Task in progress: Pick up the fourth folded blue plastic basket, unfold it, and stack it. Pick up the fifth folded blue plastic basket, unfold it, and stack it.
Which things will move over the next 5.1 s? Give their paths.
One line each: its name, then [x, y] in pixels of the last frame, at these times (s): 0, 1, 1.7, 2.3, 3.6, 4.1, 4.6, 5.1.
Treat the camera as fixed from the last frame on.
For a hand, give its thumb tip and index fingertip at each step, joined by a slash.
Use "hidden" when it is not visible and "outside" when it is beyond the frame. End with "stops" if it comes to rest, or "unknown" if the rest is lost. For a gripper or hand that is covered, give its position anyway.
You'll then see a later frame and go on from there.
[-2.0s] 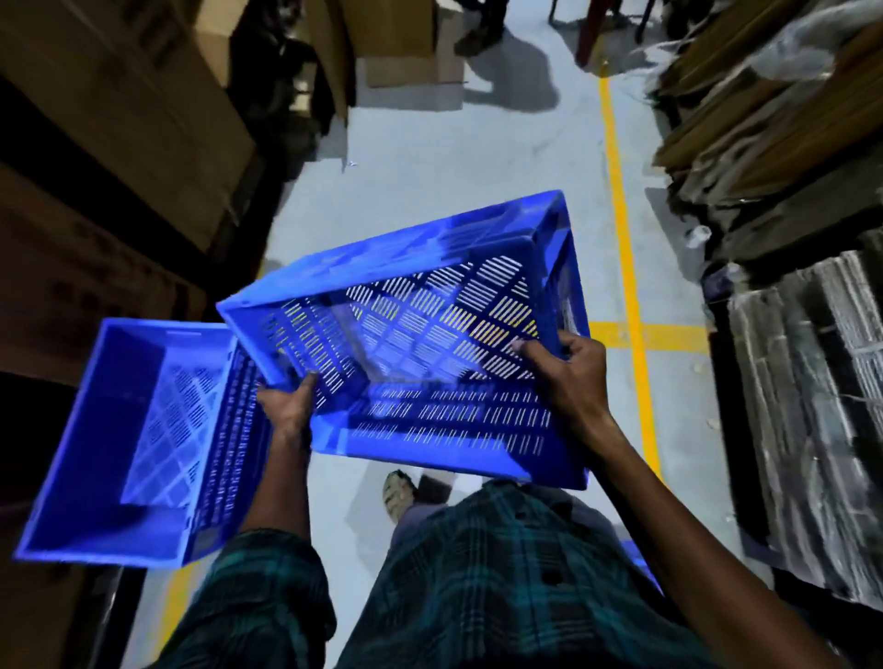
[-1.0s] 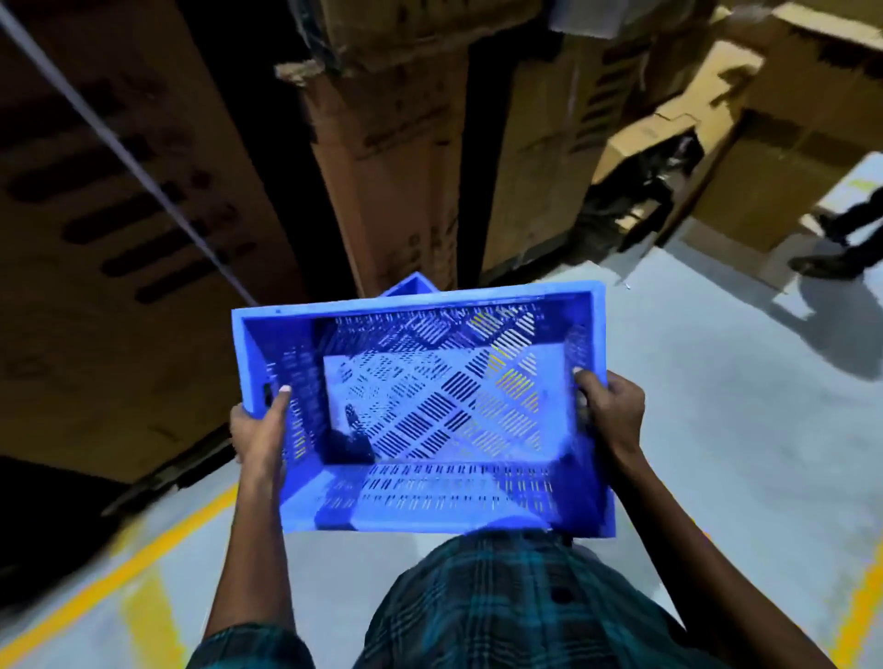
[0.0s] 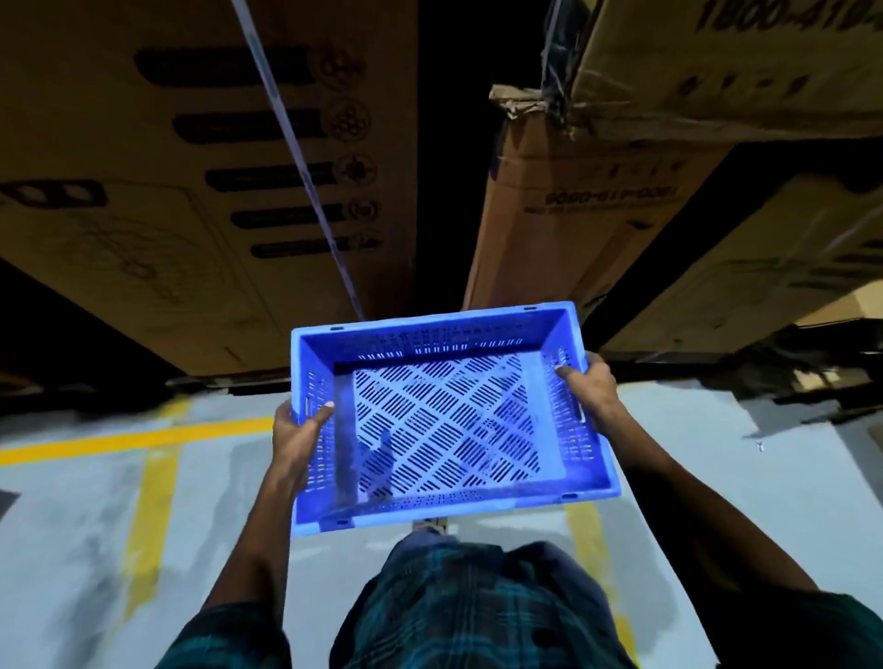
blue plastic basket: [448, 417] [439, 401] [449, 377] [448, 380] [411, 351] stops
left hand: [332, 406]/[315, 404] [335, 425]/[317, 440] [345, 401]/[335, 403] [386, 453]/[334, 423] outside outside outside outside
right hand: [560, 369]/[570, 361] [555, 426]/[573, 417] [566, 392]/[577, 394] [540, 444]/[574, 415] [500, 582]/[475, 535] outside outside outside

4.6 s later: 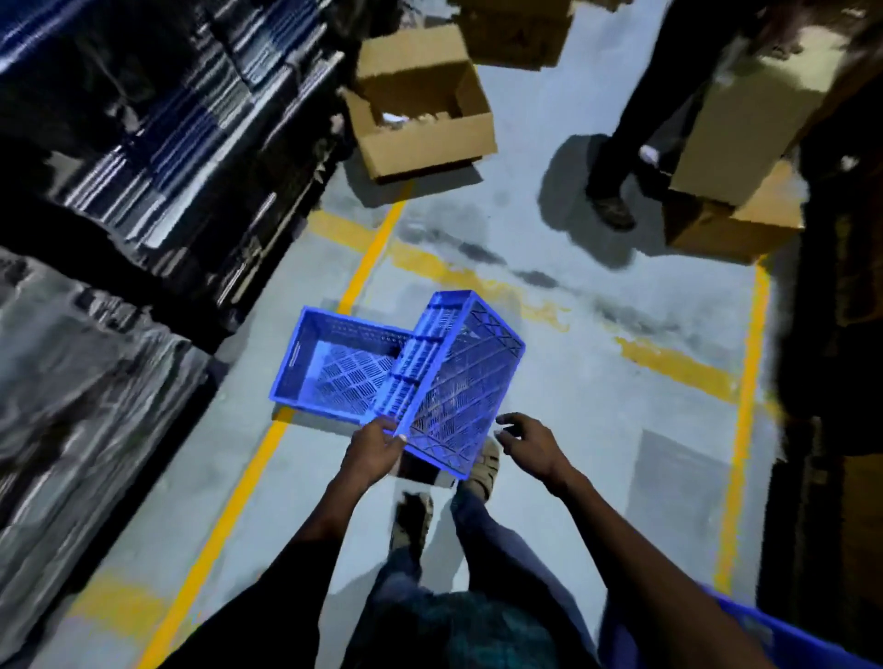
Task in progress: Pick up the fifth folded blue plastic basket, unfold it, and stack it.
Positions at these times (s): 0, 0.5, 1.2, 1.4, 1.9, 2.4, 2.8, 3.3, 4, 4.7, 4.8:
blue plastic basket: [453, 382] [449, 378] [452, 383] [463, 395] [465, 411] [497, 419] [500, 457] [628, 522] outside outside outside
left hand: [403, 443]/[395, 435] [397, 390]/[393, 391] [386, 396]/[380, 397] [394, 394]/[389, 393] [433, 381]/[420, 385] [474, 391]/[453, 369] [504, 486]/[494, 440] [644, 668]/[659, 624] [827, 610]/[871, 569] outside outside
right hand: [498, 437]/[495, 431] [446, 352]/[453, 375] [444, 366]/[456, 385] [478, 381]/[490, 409] [492, 384]/[497, 428] [489, 477]/[472, 493] [550, 541]/[523, 556] outside outside outside outside

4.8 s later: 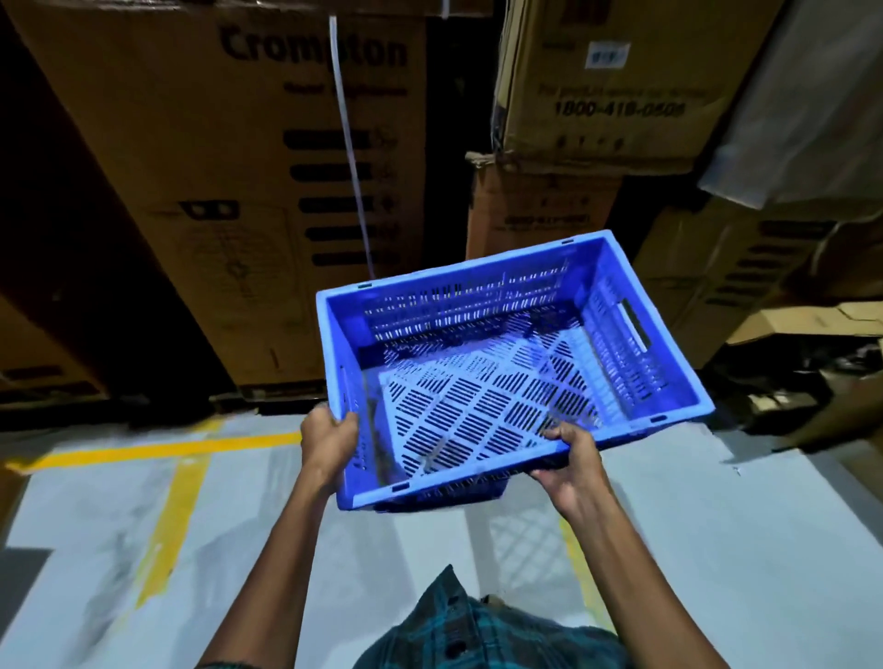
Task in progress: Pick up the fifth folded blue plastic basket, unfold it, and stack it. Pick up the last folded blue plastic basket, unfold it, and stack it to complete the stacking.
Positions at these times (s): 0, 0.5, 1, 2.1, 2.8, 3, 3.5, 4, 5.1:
blue plastic basket: [504, 372] [477, 348] [477, 333] [452, 290] [444, 292] [445, 286] [447, 288] [460, 323] [460, 323]
left hand: [349, 416]/[348, 424] [375, 376]/[369, 378] [374, 351]/[367, 352] [359, 296]/[351, 302] [348, 295]/[338, 304] [350, 278]/[337, 271] [413, 336]/[403, 309] [405, 499]/[380, 490] outside
right hand: [543, 439]/[541, 428] [546, 371]/[542, 380] [566, 319]/[565, 325] [564, 284]/[569, 279] [555, 299]/[563, 290] [549, 301]/[563, 289] [488, 331]/[498, 313] [435, 424]/[424, 411] outside

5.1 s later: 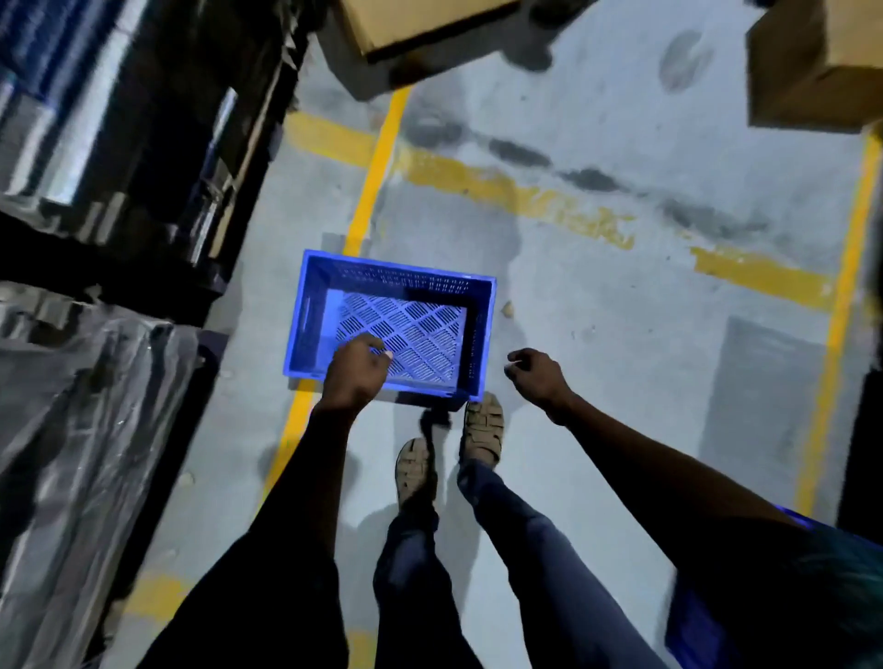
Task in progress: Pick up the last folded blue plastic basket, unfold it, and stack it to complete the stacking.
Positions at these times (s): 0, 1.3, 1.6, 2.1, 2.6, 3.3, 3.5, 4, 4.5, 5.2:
blue plastic basket: [392, 327] [465, 367] [549, 453] outside outside hidden hidden hidden hidden hidden
left hand: [394, 358]/[387, 355] [429, 369]/[425, 364] [490, 464]/[494, 454] [581, 577]/[586, 542] outside outside outside unknown
right hand: [503, 367]/[506, 361] [498, 390]/[518, 405] [629, 557]/[656, 576] outside outside unknown

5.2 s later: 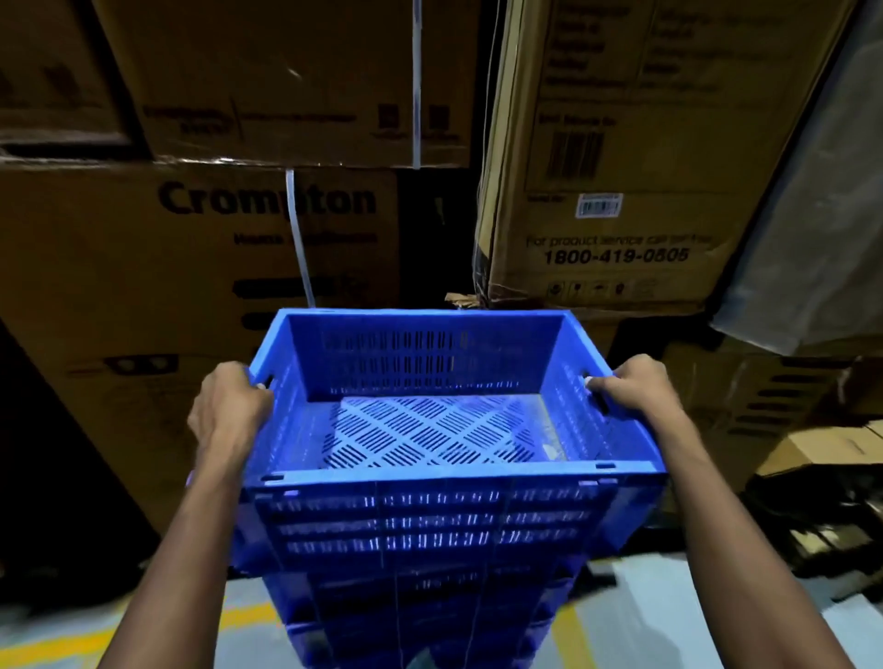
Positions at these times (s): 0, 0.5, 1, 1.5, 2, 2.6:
blue plastic basket: [439, 435] [441, 415] [434, 408] [433, 416] [422, 414] [422, 405]
left hand: [260, 389]/[258, 384] [262, 379]/[257, 372] [263, 393]/[258, 382] [259, 399]/[244, 387] [280, 389]/[244, 386] [430, 446]/[421, 409]
right hand: [587, 382]/[606, 402] [572, 361]/[588, 377] [566, 357]/[582, 373] [570, 359]/[594, 378] [557, 391]/[597, 372] [511, 416]/[532, 395]

